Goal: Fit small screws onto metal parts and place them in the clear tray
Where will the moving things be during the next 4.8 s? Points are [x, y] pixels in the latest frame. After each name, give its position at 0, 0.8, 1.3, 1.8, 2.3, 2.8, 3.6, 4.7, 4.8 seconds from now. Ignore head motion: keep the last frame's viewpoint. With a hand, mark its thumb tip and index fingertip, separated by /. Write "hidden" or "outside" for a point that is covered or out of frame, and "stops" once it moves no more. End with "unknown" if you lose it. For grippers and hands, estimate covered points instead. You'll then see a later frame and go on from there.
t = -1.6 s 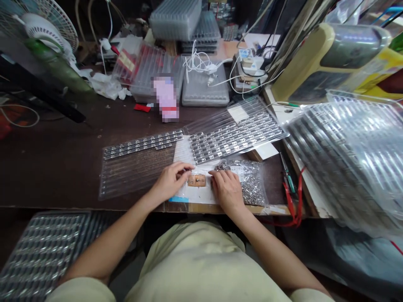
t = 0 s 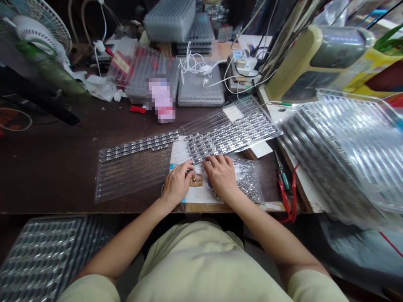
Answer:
small silver metal part: [190, 171] [194, 172] [185, 177] [184, 176] [182, 175] hidden hidden [201, 181] [201, 181]
left hand: [192, 172]/[195, 169] [196, 173]/[200, 171] [188, 176]/[190, 174] [195, 173]/[198, 172] [187, 174]/[189, 172] [191, 175]/[192, 173] [194, 167]/[196, 167] [201, 182]/[202, 178] [201, 182]/[202, 179]
right hand: [206, 166]/[205, 164] [205, 165]/[205, 166] [222, 172]/[222, 166] [250, 156]/[267, 146] [223, 180]/[220, 176] [269, 133]/[265, 123] [276, 137]/[274, 124] [213, 178]/[212, 177] [213, 178]/[211, 176]

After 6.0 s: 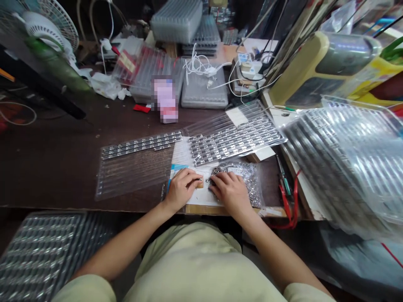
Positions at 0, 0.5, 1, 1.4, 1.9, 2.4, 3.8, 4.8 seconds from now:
small silver metal part: [200, 180] [176, 151] [169, 144] [163, 144] [171, 142] hidden hidden hidden
small silver metal part: hidden hidden hidden hidden hidden [183, 147] [195, 181] [188, 176]
left hand: [200, 179]/[203, 178] [180, 155]/[181, 152] [170, 144]/[171, 145] [165, 138]/[166, 139] [174, 142]/[174, 141] [183, 146]/[184, 144] [194, 182]/[197, 179] [191, 176]/[193, 174]
right hand: [213, 184]/[213, 179] [212, 181]/[211, 182] [212, 182]/[211, 179] [213, 179]/[213, 181] [193, 182]/[195, 182] [198, 181]/[198, 175] [210, 178]/[208, 177] [205, 180]/[205, 179]

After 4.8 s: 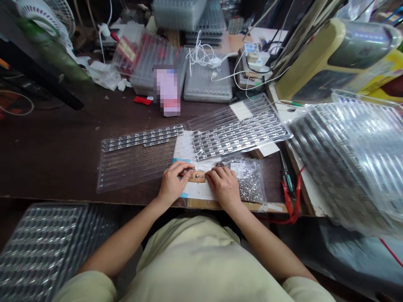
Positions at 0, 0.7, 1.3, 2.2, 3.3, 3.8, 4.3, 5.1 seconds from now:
small silver metal part: [190, 170] [204, 175] [182, 152] hidden hidden hidden hidden hidden
small silver metal part: hidden hidden hidden [193, 131] [197, 176] [192, 173] [193, 168] [204, 175]
left hand: [193, 170]/[195, 168] [204, 177]/[206, 174] [189, 151]/[190, 150] [193, 131]/[192, 132] [197, 176]/[200, 173] [192, 172]/[194, 170] [195, 171]/[197, 169] [205, 177]/[206, 176]
right hand: [207, 175]/[207, 174] [214, 174]/[210, 171] [201, 176]/[203, 176] [208, 175]/[208, 175] [211, 175]/[207, 172] [195, 175]/[194, 173] [207, 176]/[208, 177] [208, 173]/[209, 174]

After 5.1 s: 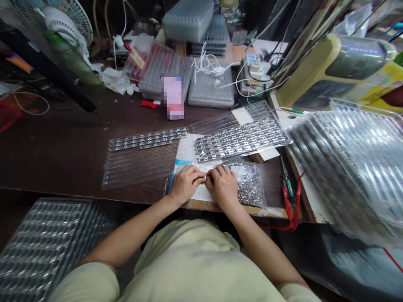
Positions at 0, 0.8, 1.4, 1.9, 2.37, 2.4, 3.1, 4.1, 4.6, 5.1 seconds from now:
small silver metal part: hidden [193, 138] [187, 172] [189, 175] [198, 177] [198, 177] [194, 173] [205, 178] [177, 140] hidden
left hand: [205, 179]/[207, 177] [193, 139]/[192, 139] [186, 173]/[189, 170] [191, 176]/[194, 174] [197, 178]/[200, 175] [197, 178]/[200, 175] [192, 173]/[194, 171] [205, 180]/[207, 178] [178, 138]/[178, 138] [208, 174]/[206, 184]
right hand: [209, 175]/[210, 176] [208, 177]/[209, 177] [201, 177]/[201, 177] [204, 177]/[204, 173] [211, 176]/[210, 178] [211, 176]/[209, 177] [200, 179]/[200, 172] [213, 176]/[209, 173] [212, 177]/[208, 175] [206, 180]/[206, 180]

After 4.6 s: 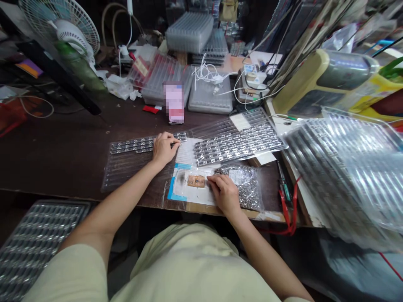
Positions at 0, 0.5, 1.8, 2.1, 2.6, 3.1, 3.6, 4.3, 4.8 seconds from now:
small silver metal part: hidden hidden [199, 145] [197, 140] [182, 177] [196, 179] [197, 180] [190, 174] [203, 180]
left hand: [179, 141]/[179, 142] [207, 177]/[205, 186] [202, 149]/[204, 149] [197, 140]/[196, 141] [184, 179]/[184, 175] [195, 180]/[197, 177] [197, 181]/[198, 178] [191, 175]/[192, 173] [203, 181]/[205, 178]
right hand: [211, 180]/[207, 178] [205, 182]/[205, 182] [223, 181]/[222, 179] [196, 181]/[197, 181] [204, 182]/[205, 173] [210, 178]/[210, 178] [213, 178]/[208, 175] [208, 184]/[207, 177] [210, 179]/[209, 178]

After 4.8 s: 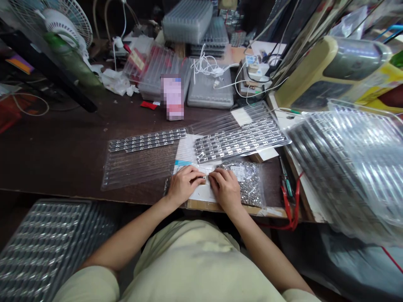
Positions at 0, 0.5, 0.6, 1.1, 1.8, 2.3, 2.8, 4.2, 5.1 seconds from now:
small silver metal part: [204, 177] [205, 177] [199, 171] [173, 140] hidden hidden hidden hidden hidden
small silver metal part: hidden hidden hidden hidden [188, 169] [197, 178] [192, 172] [186, 150] hidden
left hand: [204, 179]/[206, 176] [204, 178]/[206, 176] [199, 168]/[201, 166] [178, 139]/[179, 139] [188, 169]/[191, 166] [197, 178]/[199, 175] [192, 172]/[193, 170] [191, 152]/[191, 150] [193, 141]/[193, 140]
right hand: [211, 177]/[210, 175] [213, 176]/[211, 174] [209, 176]/[209, 176] [196, 177]/[195, 176] [209, 176]/[209, 177] [213, 175]/[209, 173] [197, 177]/[198, 176] [204, 176]/[203, 175] [207, 180]/[207, 178]

